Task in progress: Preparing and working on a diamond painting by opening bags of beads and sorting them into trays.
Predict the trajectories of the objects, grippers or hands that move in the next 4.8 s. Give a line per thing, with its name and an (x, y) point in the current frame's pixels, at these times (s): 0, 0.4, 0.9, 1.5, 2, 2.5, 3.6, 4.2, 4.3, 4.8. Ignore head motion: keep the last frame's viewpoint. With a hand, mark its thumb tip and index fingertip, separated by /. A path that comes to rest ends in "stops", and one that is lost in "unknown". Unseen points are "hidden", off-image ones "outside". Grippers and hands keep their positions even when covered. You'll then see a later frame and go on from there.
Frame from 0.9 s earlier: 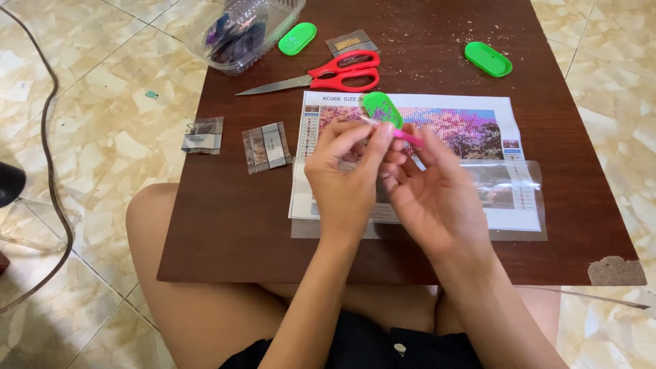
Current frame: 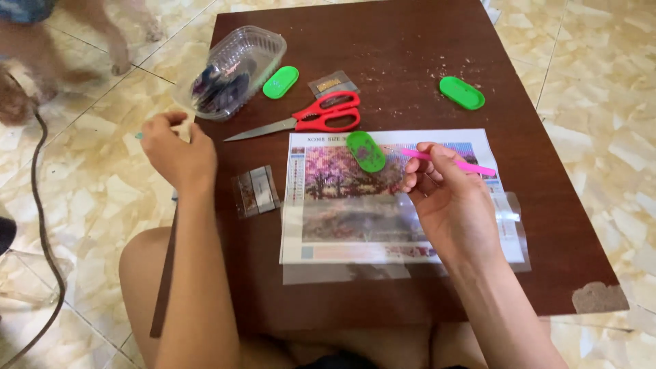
pink diamond painting pen: (447, 162) (432, 135) (442, 121) (452, 118) (454, 124) (447, 123) (457, 122) (478, 121) (462, 141) (459, 196)
bunch of dark bead bags: (219, 89) (219, 89) (217, 81) (239, 55) (261, 58) (251, 62) stops
small red wax square: hidden hidden hidden hidden (213, 103) (213, 103) (239, 55) (358, 148) (359, 164) (375, 217)
left hand: (188, 129)/(184, 119) (239, 104)/(191, 72) (223, 93)/(199, 79) (220, 52)/(224, 42) (279, 69)/(248, 49) (194, 96)/(191, 85) (252, 65)/(243, 62) (362, 146)/(382, 152) (360, 159)/(383, 168) (381, 215)/(392, 217)
right hand: (436, 150)/(422, 151) (423, 126)/(411, 123) (435, 113)/(421, 110) (443, 112)/(433, 111) (448, 115)/(433, 114) (437, 115)/(428, 118) (443, 113)/(435, 115) (462, 110)/(436, 113) (450, 127)/(428, 157) (450, 180)/(438, 213)

